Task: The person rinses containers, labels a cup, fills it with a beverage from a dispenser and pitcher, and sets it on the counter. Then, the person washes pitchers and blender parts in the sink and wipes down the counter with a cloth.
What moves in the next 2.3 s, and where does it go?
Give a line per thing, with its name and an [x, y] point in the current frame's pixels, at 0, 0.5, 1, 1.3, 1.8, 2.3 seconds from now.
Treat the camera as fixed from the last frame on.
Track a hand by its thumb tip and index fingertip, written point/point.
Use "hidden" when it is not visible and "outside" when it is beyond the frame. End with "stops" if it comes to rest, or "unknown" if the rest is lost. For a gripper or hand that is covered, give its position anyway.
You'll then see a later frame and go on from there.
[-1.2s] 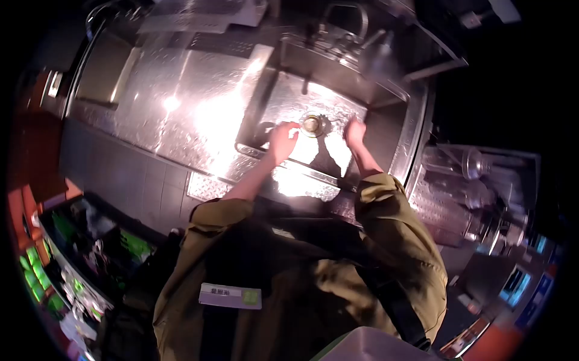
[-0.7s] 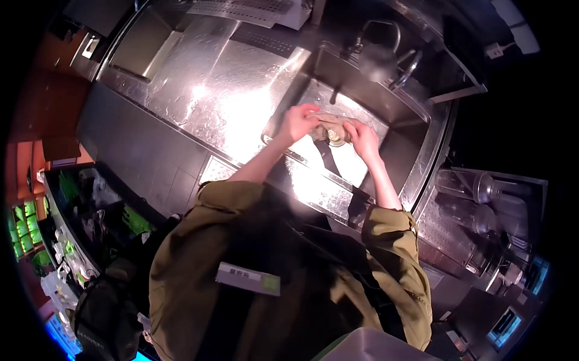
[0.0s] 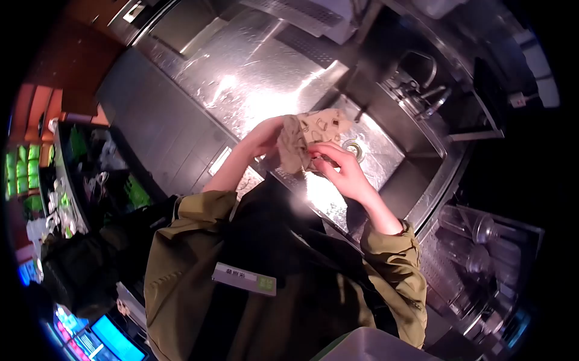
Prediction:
beige patterned cloth: [308, 138] [264, 134] [204, 49] [270, 48] [319, 100] [214, 54]
left hand: [292, 117]/[303, 122] [198, 111]/[198, 107] [164, 93]/[165, 90] [178, 67]/[181, 64] [209, 55]/[214, 53] [166, 65]/[165, 61]
right hand: [318, 162]/[311, 150] [266, 157]/[248, 148] [194, 55]/[190, 46] [284, 28]/[292, 27] [338, 92]/[338, 97] [191, 64]/[198, 51]

